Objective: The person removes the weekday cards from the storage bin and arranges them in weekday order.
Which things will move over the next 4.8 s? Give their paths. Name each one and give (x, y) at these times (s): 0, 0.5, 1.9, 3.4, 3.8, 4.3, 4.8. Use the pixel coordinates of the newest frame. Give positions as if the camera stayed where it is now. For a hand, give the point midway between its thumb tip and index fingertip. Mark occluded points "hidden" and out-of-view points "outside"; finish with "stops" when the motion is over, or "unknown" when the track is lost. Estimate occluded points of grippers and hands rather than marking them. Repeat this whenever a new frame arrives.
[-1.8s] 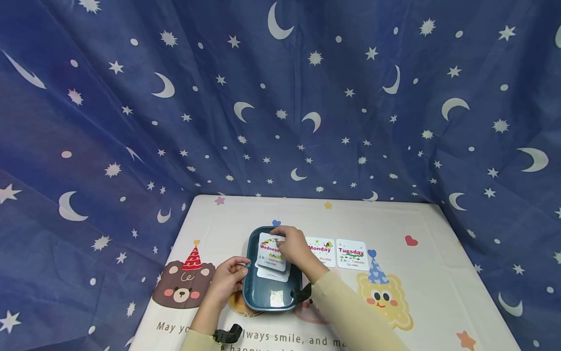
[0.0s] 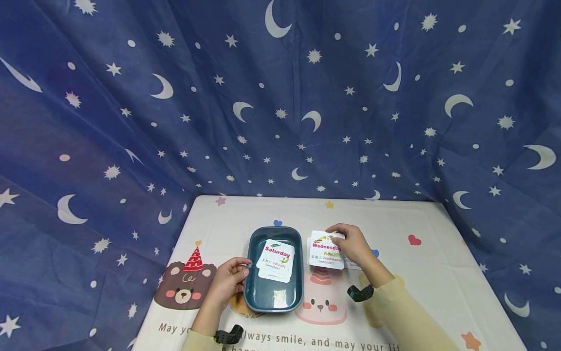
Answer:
Wednesday flashcard: (328, 250) (348, 251) (386, 257) stops
right hand: (329, 235) (348, 237) (387, 244) (386, 246) (387, 245) (385, 239) (374, 235)

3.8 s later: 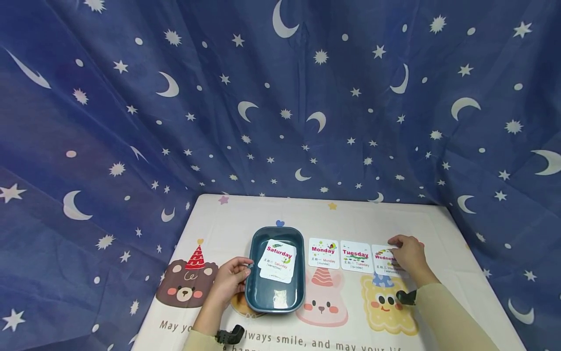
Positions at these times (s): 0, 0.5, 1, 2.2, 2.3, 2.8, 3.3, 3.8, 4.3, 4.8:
right hand: (390, 247) (388, 241) (377, 237) (335, 237) (332, 236) (313, 238) (298, 238) (285, 239) (273, 242) (268, 245)

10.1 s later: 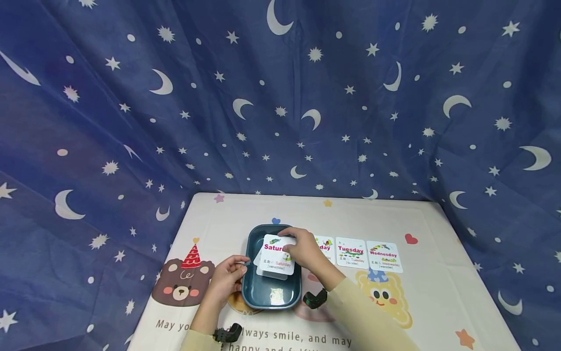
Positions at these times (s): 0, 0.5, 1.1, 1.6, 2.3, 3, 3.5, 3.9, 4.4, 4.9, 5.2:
Saturday flashcard: (278, 254) (295, 254) (316, 261) (337, 266) (366, 277) (389, 287) stops
right hand: (280, 241) (297, 242) (319, 248) (337, 253) (365, 265) (388, 273) (391, 277) (391, 279) (392, 279) (393, 276) (392, 272)

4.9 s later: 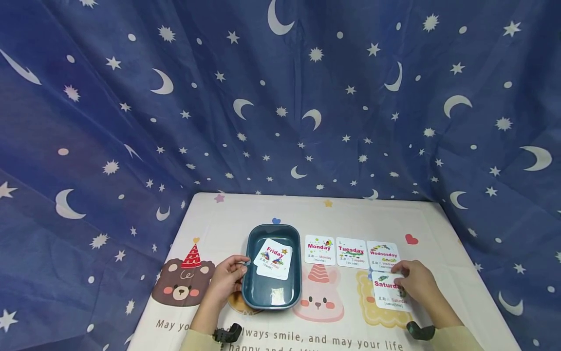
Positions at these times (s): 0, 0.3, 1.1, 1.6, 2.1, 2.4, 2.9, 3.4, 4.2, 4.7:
right hand: (393, 276) (392, 272) (369, 259) (348, 250) (327, 245) (314, 242) (295, 239) (277, 240) (264, 249) (267, 254)

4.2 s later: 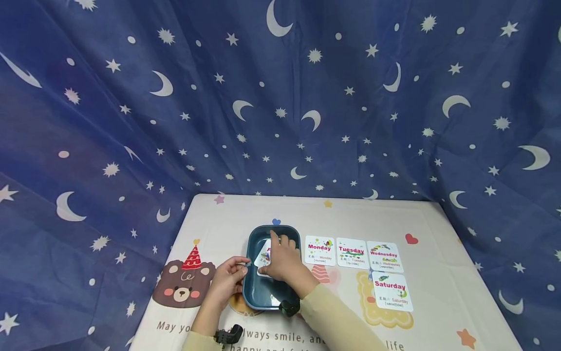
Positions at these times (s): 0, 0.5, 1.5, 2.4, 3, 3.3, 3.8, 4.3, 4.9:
right hand: (264, 250) (268, 254) (269, 254) (266, 252) (270, 248) (270, 247) (268, 244) (271, 241) (281, 237)

